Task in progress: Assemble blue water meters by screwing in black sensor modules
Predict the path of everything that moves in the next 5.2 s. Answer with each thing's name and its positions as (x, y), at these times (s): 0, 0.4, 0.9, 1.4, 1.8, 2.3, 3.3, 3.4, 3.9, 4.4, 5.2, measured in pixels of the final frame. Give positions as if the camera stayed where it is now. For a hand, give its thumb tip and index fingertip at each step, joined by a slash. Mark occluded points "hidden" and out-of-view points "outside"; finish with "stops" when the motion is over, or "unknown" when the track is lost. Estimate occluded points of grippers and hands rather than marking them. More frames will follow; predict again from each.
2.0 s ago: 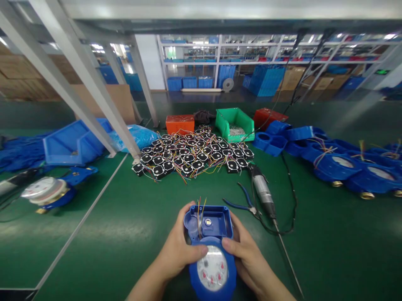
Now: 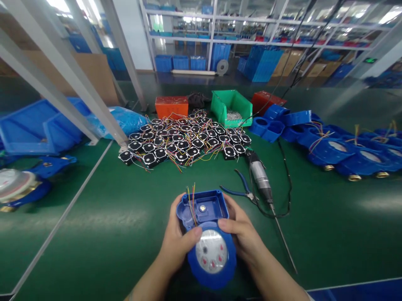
black sensor module with wires: (230, 152) (230, 152) (230, 152) (228, 151) (227, 155) (234, 163) (234, 196) (228, 206) (209, 210) stops
left hand: (204, 226)/(187, 197) (190, 202)/(194, 195) (189, 202)/(193, 195) (185, 200)/(193, 194) (186, 200)/(193, 194) (179, 199)/(188, 190) (191, 189)/(198, 192) (188, 210)/(197, 212) (176, 221)/(184, 222) (176, 220)/(185, 224) (217, 209)/(216, 195)
right hand: (221, 226)/(217, 194) (222, 210)/(217, 193) (222, 211)/(215, 194) (226, 154)/(233, 151) (227, 161)/(233, 158) (236, 170)/(239, 167) (236, 204)/(232, 185) (231, 213)/(224, 195) (220, 217)/(210, 206) (218, 212)/(211, 209) (253, 178)/(263, 169)

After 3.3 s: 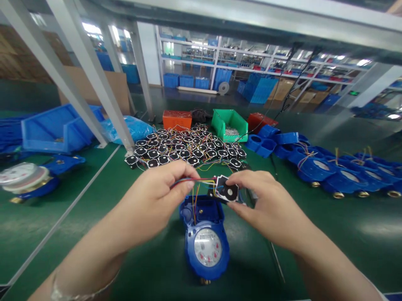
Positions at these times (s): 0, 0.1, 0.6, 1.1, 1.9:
black sensor module with wires: (226, 190) (222, 198) (206, 206) (203, 208) (204, 212)
left hand: (195, 183)/(200, 186) (191, 199)/(197, 204) (177, 215)/(184, 218) (177, 215)/(184, 221) (213, 211)/(212, 200)
right hand: (228, 202)/(226, 186) (225, 211)/(219, 195) (214, 217)/(206, 206) (213, 213)/(207, 210) (247, 188)/(255, 180)

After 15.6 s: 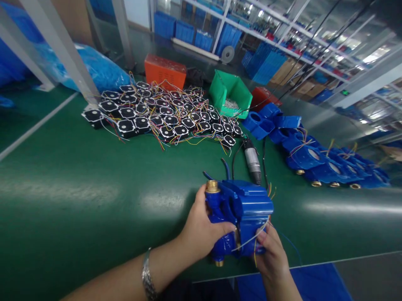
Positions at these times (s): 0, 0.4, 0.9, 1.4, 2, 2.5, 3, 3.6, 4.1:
blue water meter: (240, 219) (243, 223) (246, 224) (243, 227) (233, 228) (232, 231) (231, 230) (231, 232) (233, 234)
left hand: (236, 225)/(213, 185) (238, 235)/(213, 187) (239, 239)/(215, 188) (234, 242)/(216, 186) (237, 240)/(213, 187) (221, 224)/(212, 188) (213, 201)/(212, 190) stops
right hand: (254, 228)/(248, 200) (265, 232)/(257, 204) (265, 236)/(256, 212) (250, 252)/(236, 222) (237, 249)/(228, 208) (231, 260)/(223, 215) (250, 245)/(235, 205) (244, 254)/(239, 202) (250, 256)/(236, 203)

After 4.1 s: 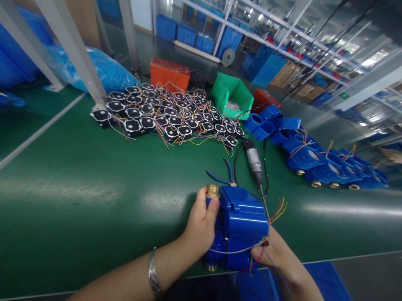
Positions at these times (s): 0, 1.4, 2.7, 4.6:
blue water meter: (237, 229) (241, 234) (212, 227) (216, 227)
black sensor module with wires: hidden hidden (215, 197) (221, 207)
left hand: (216, 195)/(218, 189) (221, 198)/(224, 193) (205, 187)/(199, 178) (199, 224)/(186, 184)
right hand: (254, 248)/(239, 200) (252, 267)/(242, 210) (237, 188)/(223, 184) (243, 231)/(230, 195)

